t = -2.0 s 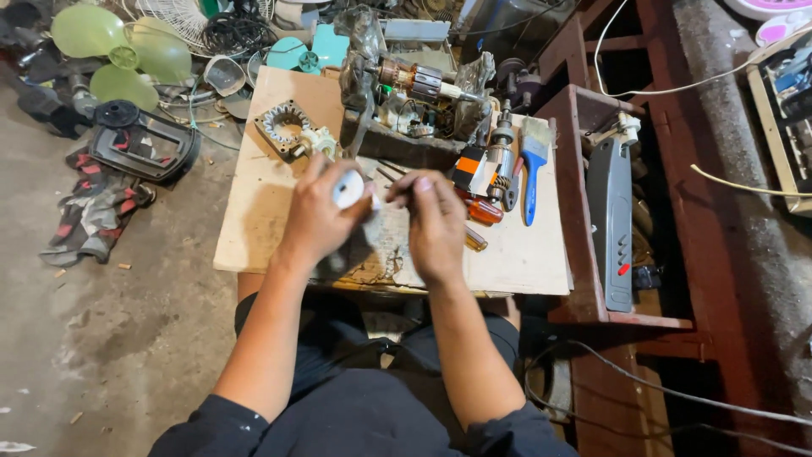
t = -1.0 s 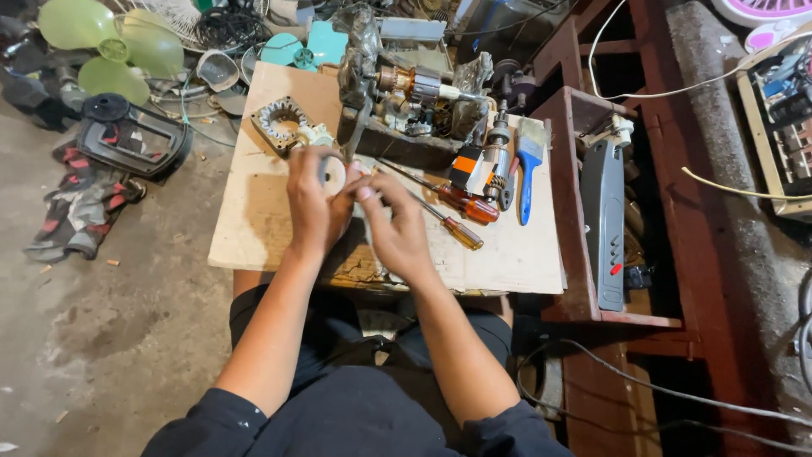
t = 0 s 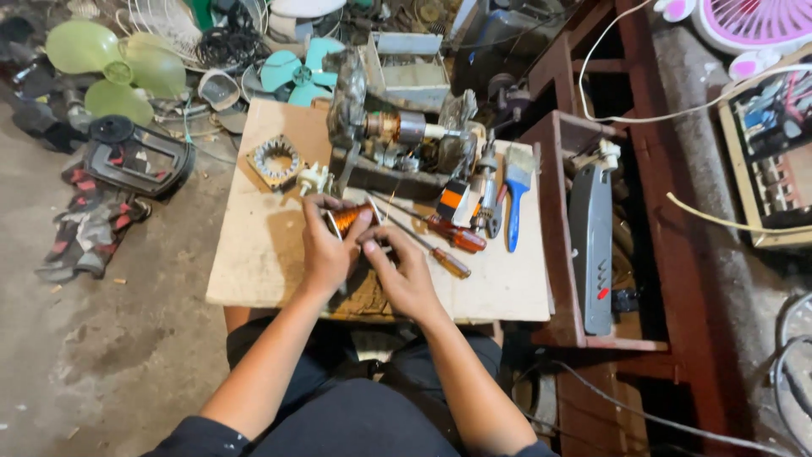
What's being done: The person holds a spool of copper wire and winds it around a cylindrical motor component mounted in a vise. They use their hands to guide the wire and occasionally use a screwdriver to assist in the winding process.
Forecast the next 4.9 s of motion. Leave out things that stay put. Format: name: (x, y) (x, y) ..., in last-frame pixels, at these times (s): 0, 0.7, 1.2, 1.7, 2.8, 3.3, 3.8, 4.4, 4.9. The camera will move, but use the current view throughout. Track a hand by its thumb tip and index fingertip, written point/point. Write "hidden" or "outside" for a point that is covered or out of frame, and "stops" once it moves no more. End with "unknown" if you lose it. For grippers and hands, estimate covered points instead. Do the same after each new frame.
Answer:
white spool of copper wire: (351, 218) (386, 230) (363, 216) (362, 187) (358, 206) (352, 206) (350, 207) (370, 206) (366, 208)
cylindrical motor armature: (410, 128) (410, 128) (410, 128) (410, 128) (410, 128) (421, 111) (449, 68) (431, 97) (423, 103)
left hand: (369, 212)/(336, 206) (403, 224)/(393, 221) (355, 197)/(368, 200) (379, 189)/(352, 177) (374, 213)/(374, 195) (363, 206)/(367, 194) (356, 205)/(364, 194) (380, 204)/(382, 195) (378, 206)/(379, 197)
right hand: (365, 242)/(359, 237) (414, 204)/(411, 204) (402, 202)/(404, 203) (384, 203)/(385, 193) (413, 140)/(404, 134) (417, 104)/(436, 105) (417, 67)/(445, 30) (422, 114)/(406, 79) (403, 122)/(419, 83)

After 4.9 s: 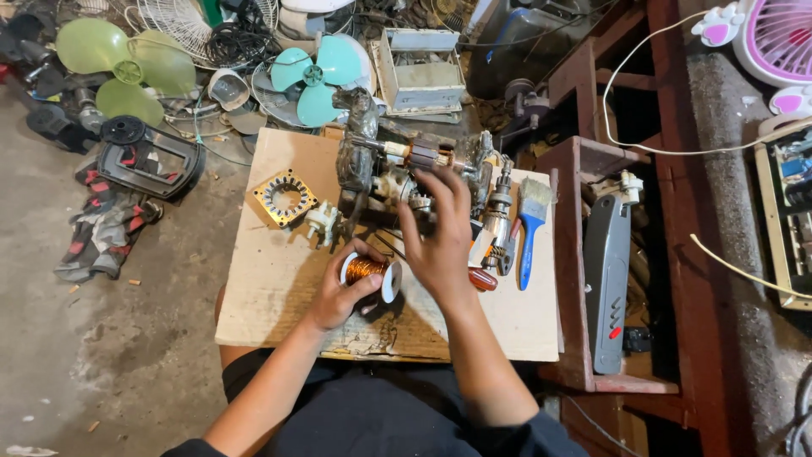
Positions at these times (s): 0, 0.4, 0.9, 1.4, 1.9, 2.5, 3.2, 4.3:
white spool of copper wire: (369, 274) (382, 297) (360, 291) (361, 290) (355, 262) (344, 247) (363, 238) (393, 273)
left hand: (380, 274)/(381, 260) (401, 314)/(392, 290) (370, 292)/(372, 272) (366, 296)/(373, 278) (360, 264)/(360, 248) (363, 245)/(333, 235) (380, 239)/(362, 228) (407, 294)/(402, 266)
right hand: (402, 202)/(417, 169) (400, 243)/(400, 219) (391, 252)/(387, 242) (408, 239)/(407, 227) (388, 228)/(383, 219) (386, 240)/(383, 232) (402, 236)/(389, 219) (432, 229)/(423, 213)

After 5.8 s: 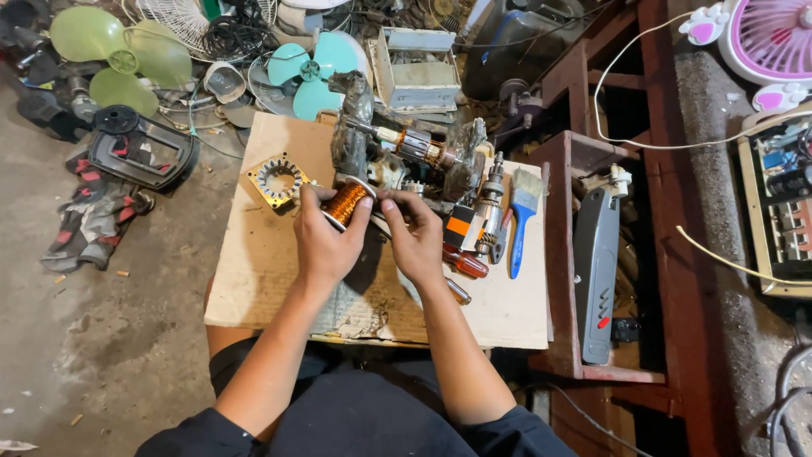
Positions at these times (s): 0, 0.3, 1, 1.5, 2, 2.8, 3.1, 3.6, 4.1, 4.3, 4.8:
white spool of copper wire: (346, 204) (363, 213) (381, 260) (321, 213) (344, 215) (374, 218) (379, 239) (382, 240) (369, 273) (364, 274) (360, 221)
left hand: (368, 203)/(332, 196) (388, 214)/(365, 207) (396, 280)/(400, 258) (331, 202)/(323, 210) (362, 211)/(333, 209) (382, 231)/(379, 220) (378, 238)/(389, 229) (384, 244)/(394, 238) (358, 274)/(380, 266) (352, 277)/(383, 268) (373, 231)/(361, 216)
right hand: (387, 200)/(382, 193) (393, 199)/(377, 192) (389, 212)/(381, 201) (363, 216)/(367, 207) (380, 219)/(377, 204) (395, 210)/(381, 200) (420, 189)/(411, 179) (425, 188)/(417, 177) (386, 236)/(371, 221) (403, 244)/(408, 222) (383, 228)/(384, 209)

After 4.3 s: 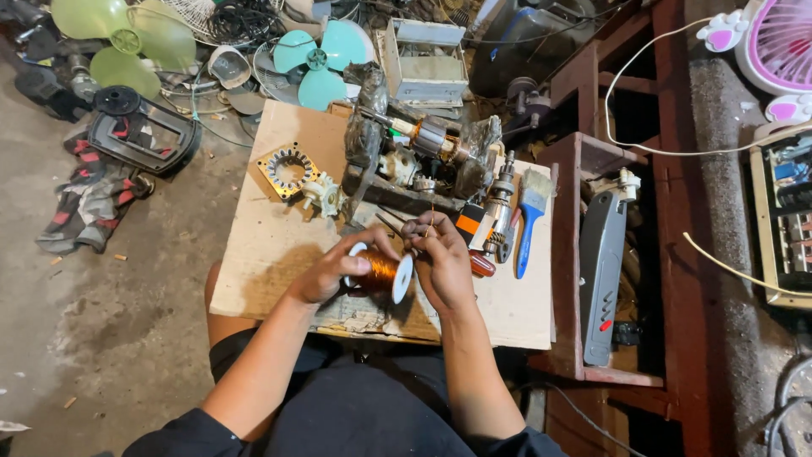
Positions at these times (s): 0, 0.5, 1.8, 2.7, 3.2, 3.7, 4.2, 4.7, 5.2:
white spool of copper wire: (378, 270) (371, 216) (383, 269) (358, 211) (389, 256) (371, 251) (366, 220) (390, 259) (372, 230)
left hand: (367, 273)/(397, 265) (385, 227)/(372, 211) (379, 277)/(397, 262) (368, 220)/(355, 195) (388, 255)/(392, 247) (363, 242)/(385, 234) (370, 228)/(356, 208) (385, 265)/(397, 250) (372, 252)/(367, 223)
right hand: (415, 241)/(421, 219) (396, 224)/(397, 204) (408, 224)/(403, 215) (400, 223)/(396, 217) (402, 208)/(398, 193) (405, 197)/(404, 190) (395, 239)/(400, 243) (415, 216)/(419, 204) (398, 218)/(404, 218)

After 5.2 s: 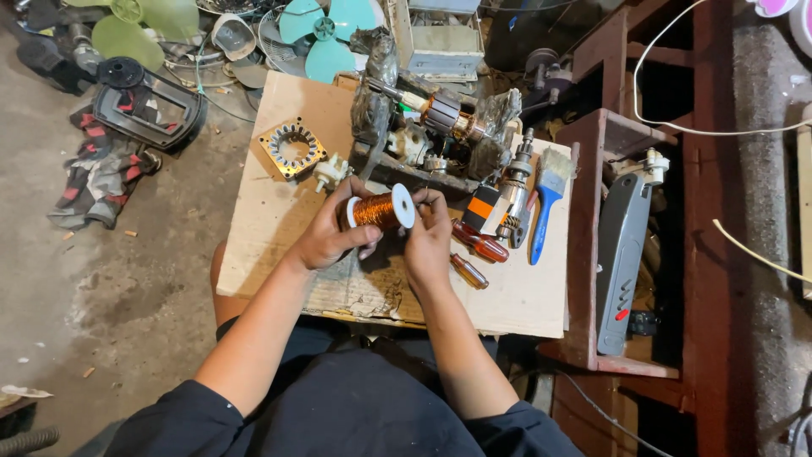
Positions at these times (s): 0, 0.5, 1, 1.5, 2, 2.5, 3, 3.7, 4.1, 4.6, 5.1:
white spool of copper wire: (378, 211) (375, 215) (383, 199) (386, 245) (364, 193) (387, 203) (388, 236) (363, 213) (375, 196) (398, 232) (393, 222)
left hand: (378, 235)/(373, 203) (378, 238)/(369, 203) (391, 216)/(376, 185) (384, 245)/(395, 226) (368, 205)/(355, 184) (400, 224)/(390, 198) (387, 236)/(395, 222) (347, 217)/(377, 199) (374, 202)/(364, 195) (399, 249)/(405, 218) (388, 237)/(405, 205)
right hand: (406, 198)/(413, 198) (408, 199)/(410, 183) (410, 200)/(401, 194) (431, 168)/(448, 148) (422, 198)/(417, 191) (398, 187)/(394, 183) (440, 174)/(448, 152) (405, 189)/(411, 181) (400, 220)/(407, 229) (431, 183)/(422, 186) (449, 159)/(448, 150)

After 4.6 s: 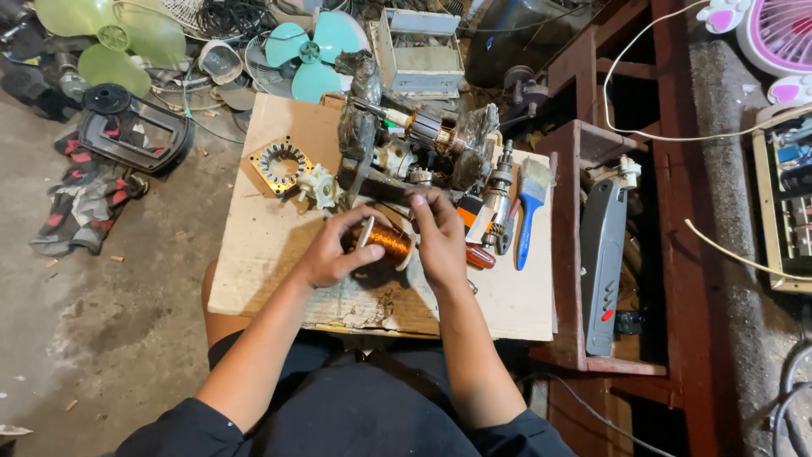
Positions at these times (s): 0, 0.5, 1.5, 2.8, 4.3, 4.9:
white spool of copper wire: (386, 242) (381, 233) (348, 197) (391, 225) (384, 224) (381, 220)
left hand: (387, 259)/(392, 229) (377, 247)/(391, 216) (359, 213)/(331, 198) (388, 232)/(389, 209) (393, 238)/(376, 221) (375, 217)/(377, 200)
right hand: (416, 194)/(407, 198) (432, 172)/(430, 163) (388, 200)/(392, 199) (410, 195)/(404, 183) (416, 192)/(409, 182) (420, 185)/(415, 176)

